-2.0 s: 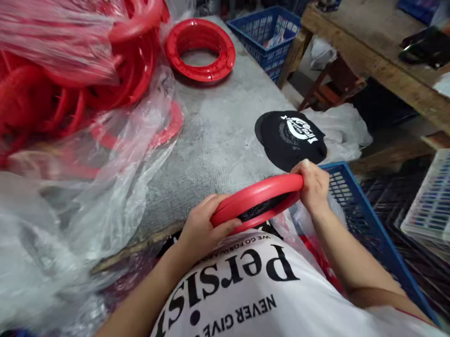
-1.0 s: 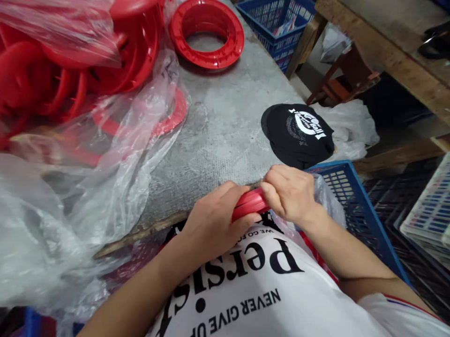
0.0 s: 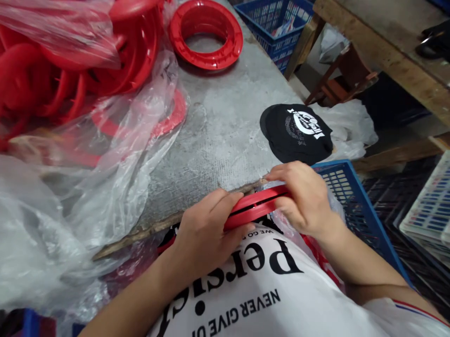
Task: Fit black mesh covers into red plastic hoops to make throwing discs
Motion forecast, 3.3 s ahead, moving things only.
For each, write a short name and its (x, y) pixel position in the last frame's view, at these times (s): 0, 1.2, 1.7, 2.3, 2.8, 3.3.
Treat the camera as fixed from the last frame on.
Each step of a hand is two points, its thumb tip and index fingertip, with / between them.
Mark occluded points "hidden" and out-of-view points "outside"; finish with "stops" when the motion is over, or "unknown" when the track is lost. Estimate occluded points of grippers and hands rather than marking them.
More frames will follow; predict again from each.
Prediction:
assembled red disc with black mesh: (256, 206) (249, 197) (255, 197) (261, 189) (235, 171) (221, 183)
left hand: (253, 221)/(246, 200) (224, 211)/(222, 196) (242, 207)/(238, 196) (233, 207)/(229, 199) (203, 189)/(201, 179) (188, 193)/(191, 188)
right hand: (273, 202)/(266, 186) (299, 165)/(291, 181) (284, 161)/(277, 176) (293, 182)/(292, 175) (275, 164)/(293, 135) (215, 215)/(199, 207)

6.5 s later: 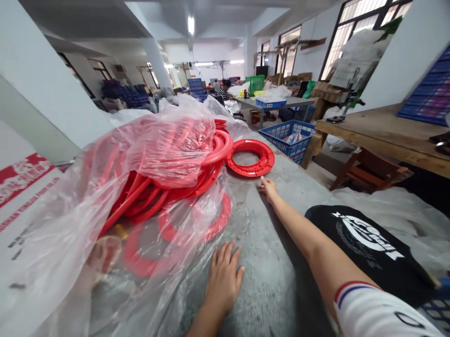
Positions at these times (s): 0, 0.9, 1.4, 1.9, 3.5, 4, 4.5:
red plastic hoop: (250, 156) (263, 231) (264, 260) (271, 296) (276, 300) stops
black mesh cover with white logo: (366, 245) (366, 245) (366, 245) (368, 246) outside outside outside
black mesh cover with white logo: hidden hidden hidden hidden (336, 241) (359, 243) (365, 243)
left hand: (238, 267)/(241, 249) (217, 255)/(205, 237) (227, 268)/(231, 261) (228, 317)/(230, 300) (211, 335)/(219, 303) outside/(223, 312) outside
right hand: (261, 177)/(261, 181) (298, 254)/(298, 254) (336, 261)/(336, 254) (360, 243)/(362, 247) (343, 239)/(349, 248) (411, 248)/(411, 250) outside/(294, 317)

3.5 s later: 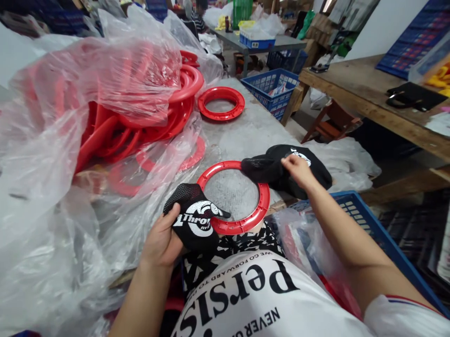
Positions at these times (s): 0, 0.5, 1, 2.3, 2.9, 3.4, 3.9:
black mesh cover with white logo: (193, 217) (195, 225) (229, 221) (232, 196) stops
black mesh cover with white logo: (283, 167) (298, 167) stops
left hand: (182, 204)/(188, 193) (184, 207)/(191, 196) (210, 201)/(219, 200) (218, 167)/(219, 170) stops
right hand: (283, 160)/(286, 165) (322, 161)/(322, 162) (234, 196)/(236, 192) (224, 166)/(226, 168) stops

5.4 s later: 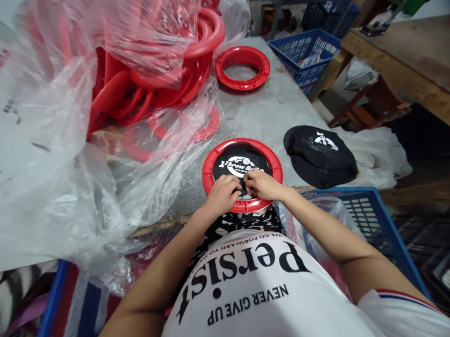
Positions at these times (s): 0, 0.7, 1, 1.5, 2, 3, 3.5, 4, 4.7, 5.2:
red plastic hoop: (243, 175) (242, 174) (243, 173) (243, 173) (243, 172) (243, 172) (242, 172) (243, 173) (248, 185) (245, 197)
black mesh cover with white logo: (241, 169) (242, 171) (242, 170) (243, 169) (243, 171) (243, 171) (242, 171) (243, 172) (249, 182) (244, 186)
left hand: (238, 192)/(241, 190) (246, 194)/(248, 196) (247, 197)/(249, 198) (248, 196)/(249, 197) (246, 205)/(250, 206) (247, 205)/(250, 206) (246, 206)/(251, 206) (243, 204)/(248, 203) (227, 196)/(223, 194) (226, 190)/(230, 190)
right hand: (249, 191)/(248, 193) (252, 198)/(252, 192) (255, 195)/(255, 197) (254, 195)/(253, 196) (257, 201)/(256, 205) (256, 201)/(257, 204) (257, 202)/(257, 204) (261, 196)/(259, 196) (262, 162)/(259, 161) (244, 162)/(242, 161)

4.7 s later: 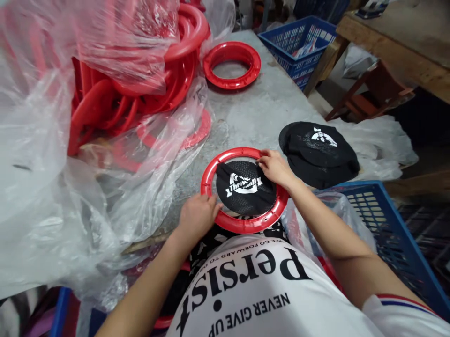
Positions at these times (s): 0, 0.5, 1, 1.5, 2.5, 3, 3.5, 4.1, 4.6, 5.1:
red plastic hoop: (245, 190) (241, 203) (241, 203) (242, 203) (240, 203) (240, 202) (240, 202) (232, 191) (224, 180) (224, 181)
black mesh cover with white logo: (245, 186) (240, 192) (239, 192) (239, 191) (239, 190) (239, 190) (239, 190) (231, 183) (224, 175) (222, 174)
left hand: (222, 204)/(219, 201) (220, 199)/(224, 197) (227, 176)/(230, 169) (231, 170)/(230, 170) (226, 165)/(228, 167) (225, 163)/(228, 166) (224, 163)/(227, 166) (218, 152)/(220, 152) (220, 169)/(222, 170) (231, 200)/(231, 194)
right hand: (258, 164)/(255, 163) (238, 165)/(237, 165) (239, 172)/(238, 173) (241, 166)/(238, 162) (236, 163)/(236, 166) (236, 162)/(237, 166) (237, 161)/(235, 164) (247, 179)/(245, 181) (236, 196)/(236, 196) (236, 193)/(236, 196)

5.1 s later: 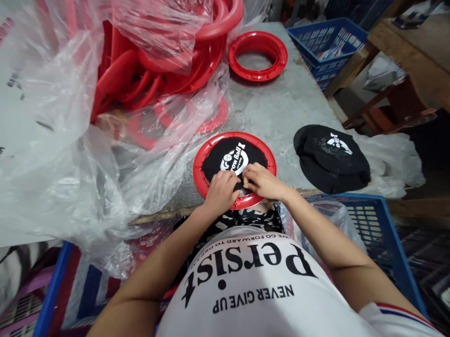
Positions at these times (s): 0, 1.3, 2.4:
left hand: (239, 190)/(240, 184) (239, 202)/(241, 204) (238, 203)/(238, 207)
right hand: (245, 184)/(245, 187) (245, 196)/(248, 201) (244, 198)/(247, 202)

